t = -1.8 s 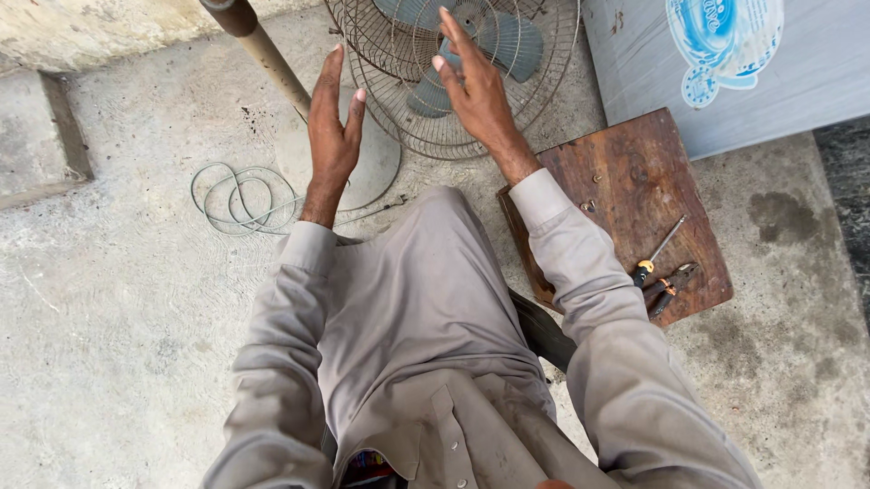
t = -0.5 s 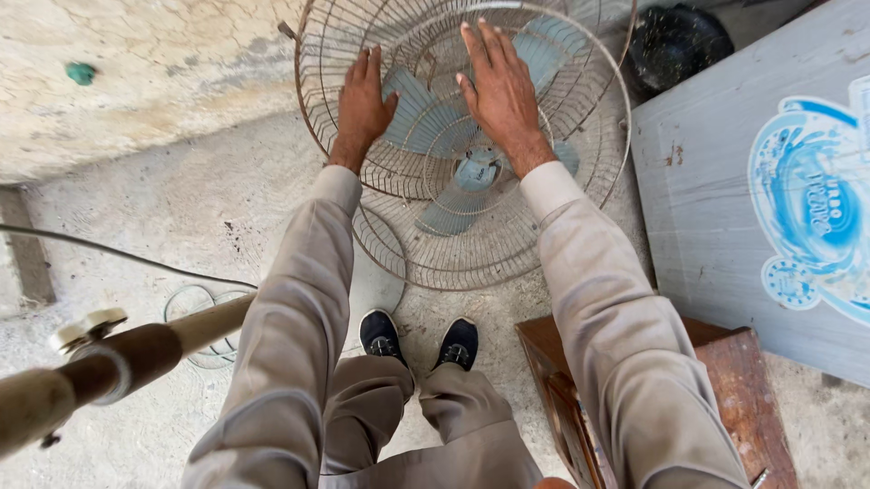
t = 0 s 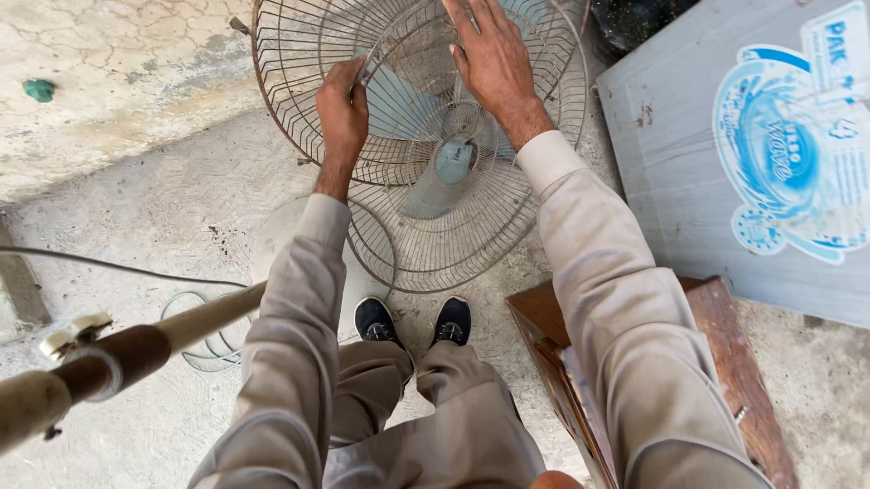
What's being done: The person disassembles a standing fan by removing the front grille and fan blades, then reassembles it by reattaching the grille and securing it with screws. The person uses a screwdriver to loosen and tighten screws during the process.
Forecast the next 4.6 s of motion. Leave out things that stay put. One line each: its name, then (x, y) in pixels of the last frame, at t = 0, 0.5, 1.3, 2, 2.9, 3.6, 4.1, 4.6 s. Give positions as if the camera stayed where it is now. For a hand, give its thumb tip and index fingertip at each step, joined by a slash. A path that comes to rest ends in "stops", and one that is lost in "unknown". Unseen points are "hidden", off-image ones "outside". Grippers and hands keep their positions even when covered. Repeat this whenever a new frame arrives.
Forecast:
silver wire front grille: (459, 136) (505, 173) (614, 273) (611, 291) (595, 299) stops
light blue fan blade: (465, 115) (465, 115) (465, 115) (465, 115) (465, 115) (463, 107) (496, 163) (517, 192)
left hand: (358, 85)/(362, 61) (462, 200)/(472, 176) (642, 377)/(670, 366) (632, 406)/(670, 397) (428, 153)/(421, 112) (376, 74)/(393, 42) (454, 197)/(456, 194) (498, 259)/(499, 254)
right hand: (454, 47)/outside (569, 102)/(568, 86) (753, 347)/(757, 331) (740, 365)/(749, 347) (472, 153)/(472, 96) (460, 66)/(464, 66) (521, 169)/(522, 169) (551, 202)/(555, 202)

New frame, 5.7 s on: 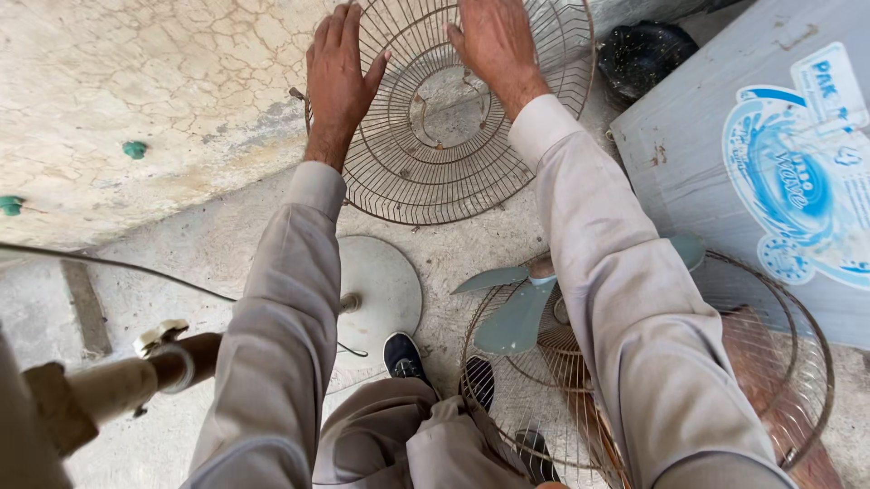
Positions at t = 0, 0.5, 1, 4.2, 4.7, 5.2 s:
rusty wire rear grille: (449, 103) (456, 105) (492, 194) outside outside outside
left hand: (386, 53)/(356, 4) (364, 44)/(359, 41) (402, 215)/(402, 186) unknown

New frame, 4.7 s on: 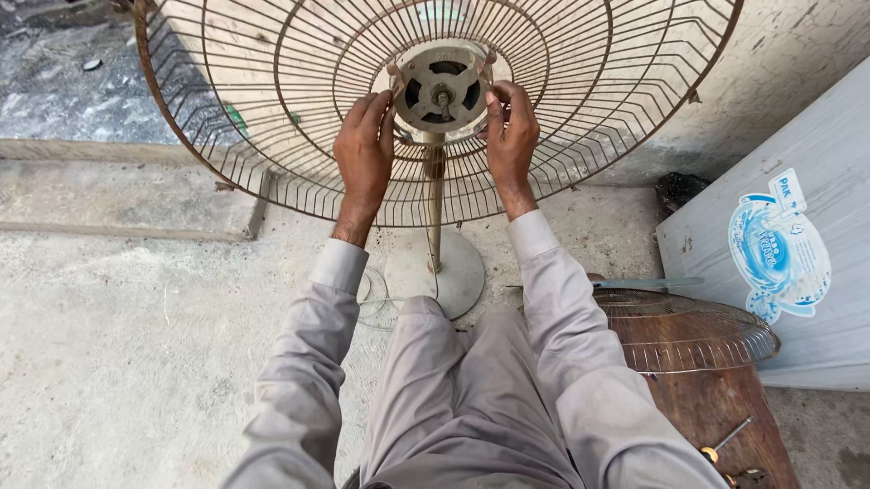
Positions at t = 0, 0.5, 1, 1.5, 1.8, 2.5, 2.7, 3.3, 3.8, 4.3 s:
rusty wire rear grille: (442, 82) (438, 89) (435, 88) (431, 90) (431, 95) (431, 97) (433, 104) (429, 101) (431, 97) (437, 92)
left hand: (392, 108)/(385, 91) (389, 105)/(385, 86) (386, 106)/(384, 84) (382, 107)/(376, 86) (388, 107)/(375, 87) (385, 106)/(378, 92) (386, 107)/(378, 92) (394, 130)/(375, 90) (400, 155)/(377, 91) (404, 154)/(388, 89)
right hand: (490, 91)/(493, 84) (491, 93)/(495, 86) (490, 92)/(493, 78) (487, 86)/(490, 76) (487, 90)/(489, 81) (482, 93)/(488, 78) (483, 96)/(490, 80) (482, 106)/(488, 74) (470, 155)/(494, 72) (466, 143)/(499, 68)

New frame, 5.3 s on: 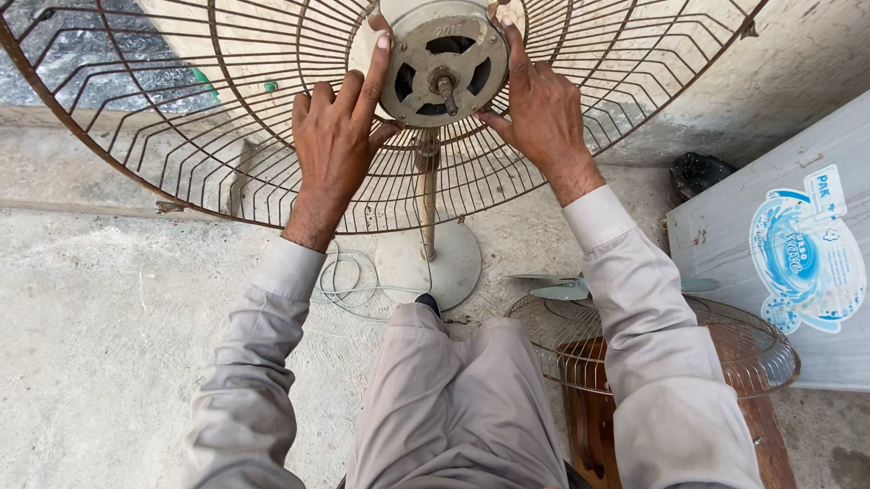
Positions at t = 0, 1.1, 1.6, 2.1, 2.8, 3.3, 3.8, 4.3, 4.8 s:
rusty wire rear grille: (439, 57) (438, 64) (439, 64) (437, 61) (434, 65) (439, 61) (438, 52) (459, 40) (457, 37)
beige standing fan motor head: (443, 69) (443, 69) (443, 69) (443, 69) (443, 69) (443, 69) (443, 69) (461, 58) (463, 43)
left hand: (399, 134)/(381, 47) (392, 135)/(380, 46) (393, 130)/(377, 37) (392, 132)/(374, 38) (394, 134)/(372, 38) (397, 124)/(371, 33) (375, 103)/(349, 58) (424, 104)/(391, 56) (441, 107)/(417, 71)
right hand: (473, 118)/(518, 25) (467, 130)/(515, 41) (472, 125)/(518, 40) (468, 126)/(514, 37) (473, 125)/(515, 33) (479, 113)/(523, 24) (499, 75)/(518, 18) (528, 40)/(524, 1) (521, 20)/(503, 5)

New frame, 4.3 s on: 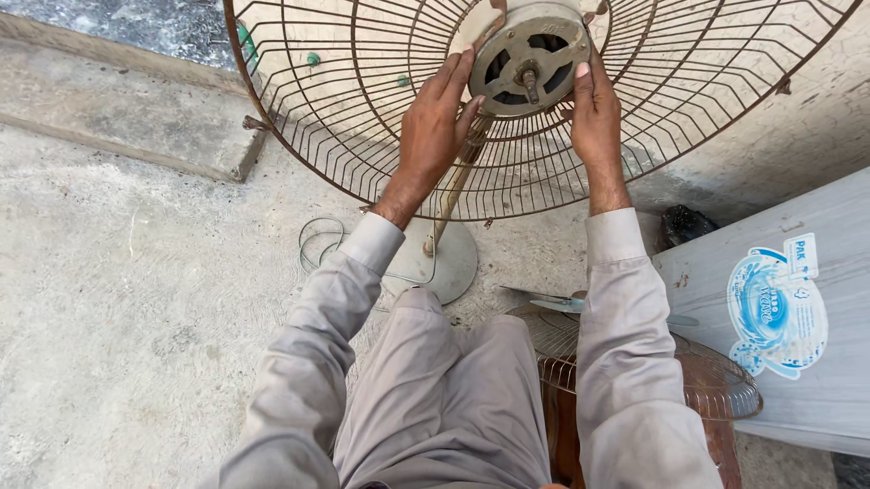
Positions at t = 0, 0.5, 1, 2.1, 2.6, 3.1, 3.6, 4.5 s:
rusty wire rear grille: (527, 52) (524, 50) (517, 55) (498, 69) (481, 47) (484, 46) (481, 47) (502, 51)
beige standing fan motor head: (527, 64) (531, 54) (536, 52) (518, 62) (501, 40) (503, 40) (501, 42) (517, 47)
left hand: (484, 97)/(470, 48) (496, 105)/(487, 67) (490, 123)/(494, 78) (360, 43)/outside (370, 54)/outside (373, 74)/(349, 16) (363, 87)/(335, 29) (393, 6)/outside
right hand: (584, 65)/(587, 36) (581, 49)/(567, 37) (582, 40)/(561, 42) (482, 98)/(581, 37) (481, 105)/(567, 10) (487, 104)/(573, 10) (493, 105)/(575, 15) (487, 97)/(581, 20)

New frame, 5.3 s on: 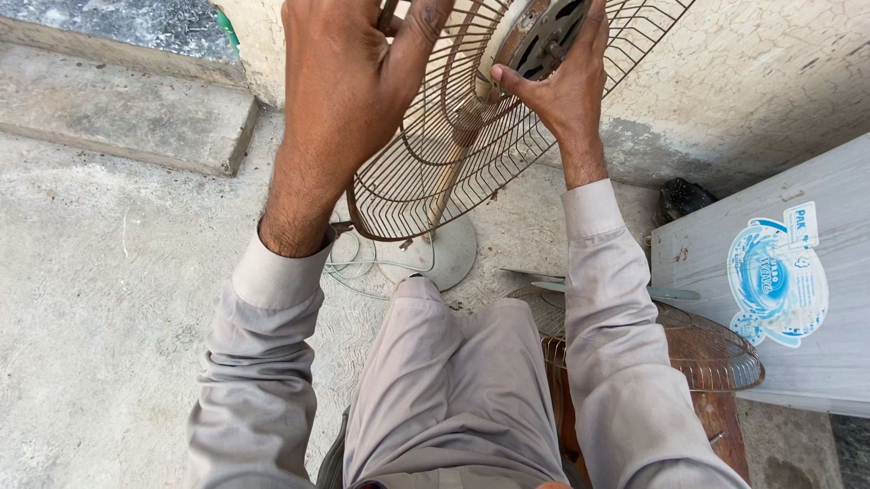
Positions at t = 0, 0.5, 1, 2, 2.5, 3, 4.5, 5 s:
rusty wire rear grille: (523, 38) (521, 33) (511, 9) (496, 10) (494, 15) (487, 17) (495, 13) (481, 25)
beige standing fan motor head: (546, 35) (534, 40) (506, 22) (486, 21) (476, 28) (470, 29) (488, 26) (470, 37)
right hand: (502, 83)/(599, 1) (513, 77)/(595, 5) (522, 74)/(579, 18) (565, 39)/outside (566, 30)/outside (552, 43)/(576, 7) (499, 107)/(537, 96) (489, 120)/(528, 105)

